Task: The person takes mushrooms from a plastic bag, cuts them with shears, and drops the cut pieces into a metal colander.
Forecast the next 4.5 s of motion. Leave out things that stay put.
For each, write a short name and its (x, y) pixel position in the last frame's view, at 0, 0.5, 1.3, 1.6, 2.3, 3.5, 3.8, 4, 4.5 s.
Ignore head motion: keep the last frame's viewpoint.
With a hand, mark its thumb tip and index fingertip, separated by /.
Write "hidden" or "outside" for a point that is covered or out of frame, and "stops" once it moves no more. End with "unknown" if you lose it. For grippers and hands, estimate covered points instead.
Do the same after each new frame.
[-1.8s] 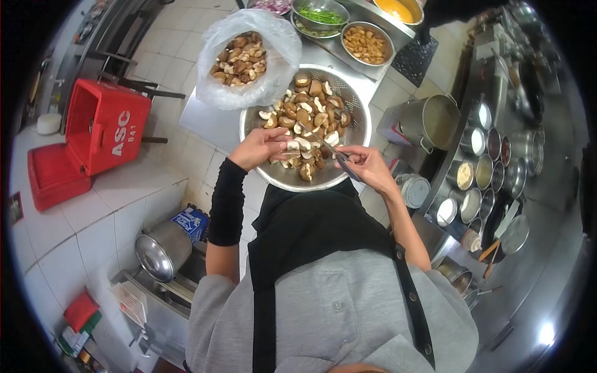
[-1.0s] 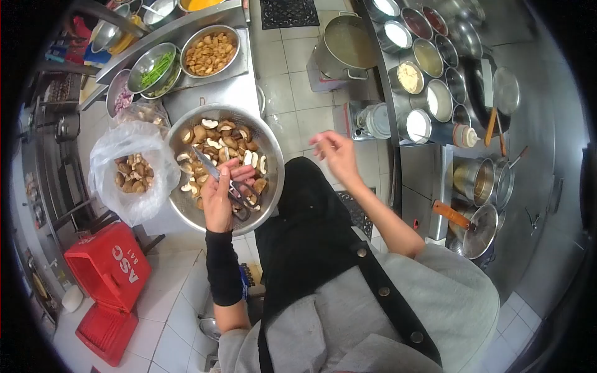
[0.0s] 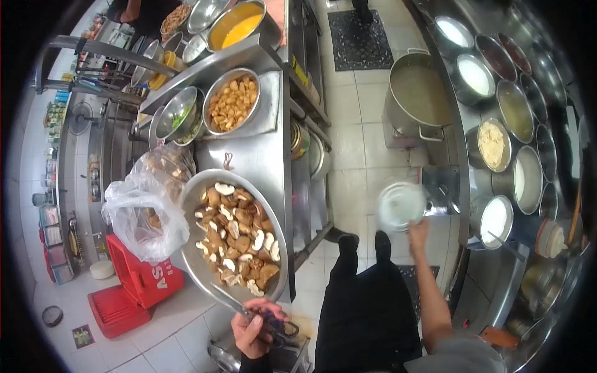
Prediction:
metal kitchen shears: (254, 315) (229, 301) outside (147, 325) (108, 324) (81, 357) (81, 357) (81, 357) (96, 360)
metal colander of cut mushrooms: (234, 239) (234, 239) (234, 239) (234, 239) (230, 241) (255, 234) (235, 238) stops
left hand: (258, 319)/(264, 300) (231, 312)/(231, 291) (207, 307)/(219, 288) (221, 281)/(212, 257) (182, 276)/(162, 255) (150, 243)/(133, 229) (177, 268)/(172, 257) (170, 270)/(167, 262) (164, 204)/(147, 190)
right hand: (409, 223)/(417, 220) (310, 208)/(314, 198) (377, 237)/(376, 236) (279, 242)/(283, 222) (265, 270)/(273, 262) (309, 269)/(313, 267) (279, 257)/(286, 251) (240, 263)/(250, 254) (239, 285)/(234, 270)

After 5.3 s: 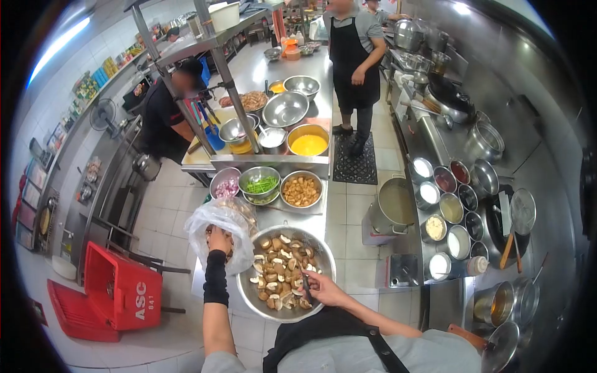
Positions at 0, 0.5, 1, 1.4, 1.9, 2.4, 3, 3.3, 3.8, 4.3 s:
metal kitchen shears: (305, 283) (285, 271) (305, 262) (304, 262) (261, 262) (187, 275) (198, 267) (187, 264) (206, 257) (204, 272)
brown shiitake mushroom: hidden hidden hidden hidden (230, 247) (225, 253) (222, 254) (220, 253) (214, 256) (205, 244)
left hand: (228, 237)/(221, 226) (219, 231)/(209, 226) (215, 230)/(209, 228) (220, 240)/(220, 233) (228, 250)/(223, 239) (219, 256)/(221, 250) (214, 252)/(222, 253) (212, 251)/(219, 251) (213, 255)/(214, 249) (206, 246)/(210, 241)
right hand: (303, 291)/(300, 273) (298, 288)/(293, 270) (298, 281)/(298, 264) (298, 280)/(294, 267) (293, 272)/(290, 260) (264, 276)/(259, 260) (252, 264)/(249, 255) (251, 266)/(247, 252) (247, 249)/(249, 238) (283, 269)/(280, 260)

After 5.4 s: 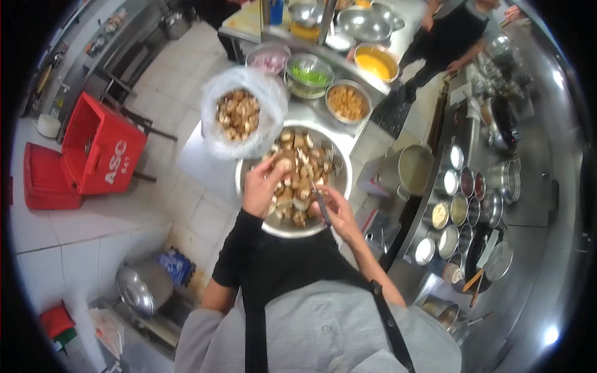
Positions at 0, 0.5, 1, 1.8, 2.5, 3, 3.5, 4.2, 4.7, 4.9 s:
metal kitchen shears: (320, 200) (309, 211) (321, 219) (291, 166) (266, 150) (291, 177) (313, 200) (310, 195) (313, 195) (304, 184)
brown shiitake mushroom: (283, 164) (287, 190) (293, 200) hidden hidden hidden hidden hidden hidden hidden
brown shiitake mushroom: hidden hidden hidden (244, 119) (235, 133) (260, 148) (284, 183) hidden hidden hidden
left hand: (283, 166)/(284, 155) (287, 191)/(292, 193) (287, 200)/(290, 195) (235, 119)/(242, 112) (235, 135)/(239, 132) (259, 153)/(261, 145) (282, 184)/(287, 183) (244, 101)/(232, 100) (242, 107)/(239, 95) (250, 103)/(245, 99)
right hand: (315, 205)/(315, 190) (307, 224)/(309, 208) (316, 222)/(317, 211) (297, 184)/(295, 161) (274, 159)/(270, 145) (291, 191)/(293, 174) (318, 207)/(314, 196) (314, 208)/(317, 186) (309, 205)/(309, 179) (303, 199)/(302, 176)

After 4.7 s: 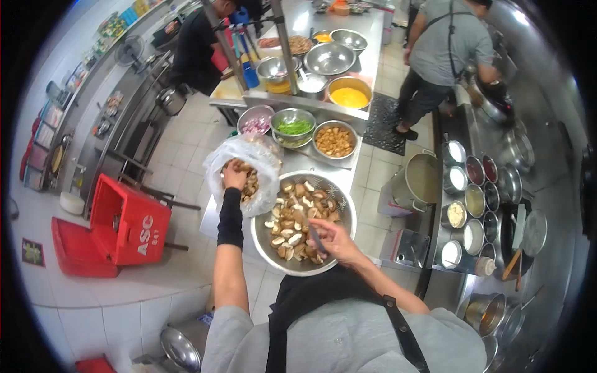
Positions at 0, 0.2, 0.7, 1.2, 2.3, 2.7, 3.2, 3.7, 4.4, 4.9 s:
metal kitchen shears: (313, 234) (304, 227) (328, 208) (327, 205) (263, 204) (270, 202) (294, 221) (311, 236) (317, 245) (340, 238)
brown shiitake mushroom: hidden hidden hidden (246, 189) (241, 191) (239, 193) (266, 221) (281, 223) (290, 232) (290, 236)
left hand: (244, 171)/(239, 161) (250, 166)/(245, 163) (252, 177)/(250, 173) (247, 193)/(248, 182) (237, 194)/(239, 187) (234, 194)/(239, 190) (263, 223)/(261, 213) (280, 225)/(281, 218) (288, 238)/(293, 237) (295, 238)/(293, 230)
right hand: (311, 244)/(308, 221) (305, 239)/(301, 219) (325, 219)/(325, 202) (324, 215)/(325, 198) (269, 213)/(267, 198) (273, 206)/(271, 199) (297, 231)/(296, 218) (313, 250)/(314, 232) (319, 254)/(314, 239) (338, 242)/(335, 232)

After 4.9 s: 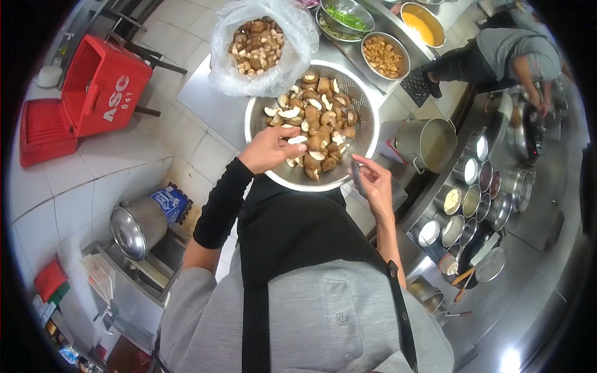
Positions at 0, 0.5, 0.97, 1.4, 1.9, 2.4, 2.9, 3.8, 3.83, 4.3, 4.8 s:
metal kitchen shears: (354, 168) (332, 139) (298, 91) (280, 83) (301, 101) (324, 146) (356, 155) (372, 162) (372, 163) (353, 159) (350, 147)
brown shiitake mushroom: hidden hidden (257, 49) (248, 60) (253, 64) (299, 116) hidden hidden hidden hidden hidden
left hand: (303, 147)/(301, 133) (265, 35)/(252, 35) (248, 50)/(255, 47) (241, 60)/(246, 58) (248, 64)/(250, 59) (296, 119)/(303, 119) (268, 60)/(271, 53) (255, 32)/(249, 21) (255, 32)/(249, 22) (256, 35)/(247, 31) (265, 49)/(265, 36)
right hand: (351, 172)/(351, 158) (333, 150)/(334, 129) (303, 110)/(305, 87) (289, 101)/(287, 79) (303, 115)/(305, 98) (327, 156)/(326, 140) (357, 173)/(357, 158) (369, 178)/(372, 162) (369, 178)/(372, 162) (351, 173)/(355, 157) (350, 161)/(352, 144)

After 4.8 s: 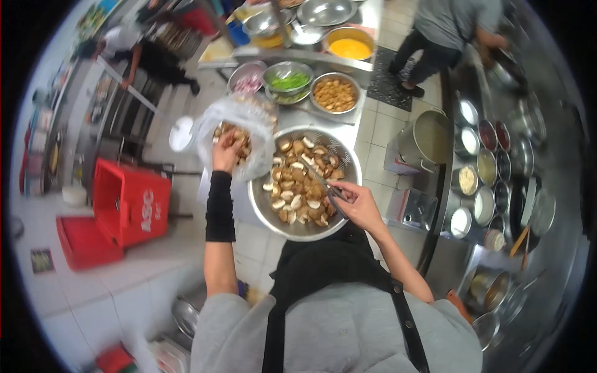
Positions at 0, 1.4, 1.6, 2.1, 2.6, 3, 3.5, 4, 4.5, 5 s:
metal kitchen shears: (327, 187) (261, 166) (261, 165) (274, 170) (314, 179) (310, 193) (312, 194) (337, 197) (304, 187) (286, 176)
brown shiitake mushroom: (237, 137) (232, 152) (233, 151) (230, 160) (275, 173) (279, 172) (283, 175) hidden hidden hidden
left hand: (240, 141)/(236, 130) (226, 153)/(233, 151) (226, 154)/(232, 152) (226, 162)/(229, 158) (270, 174)/(271, 166) (275, 176)/(277, 168) (280, 179)/(283, 174) (276, 179)/(274, 172) (237, 151)/(235, 145) (245, 152)/(239, 138)
right hand: (332, 199)/(329, 185) (270, 179)/(265, 159) (270, 178)/(265, 158) (275, 178)/(273, 165) (319, 188)/(313, 171) (316, 203)/(309, 186) (318, 204)/(312, 188) (338, 200)/(333, 186) (308, 197)/(306, 181) (287, 185)/(287, 170)

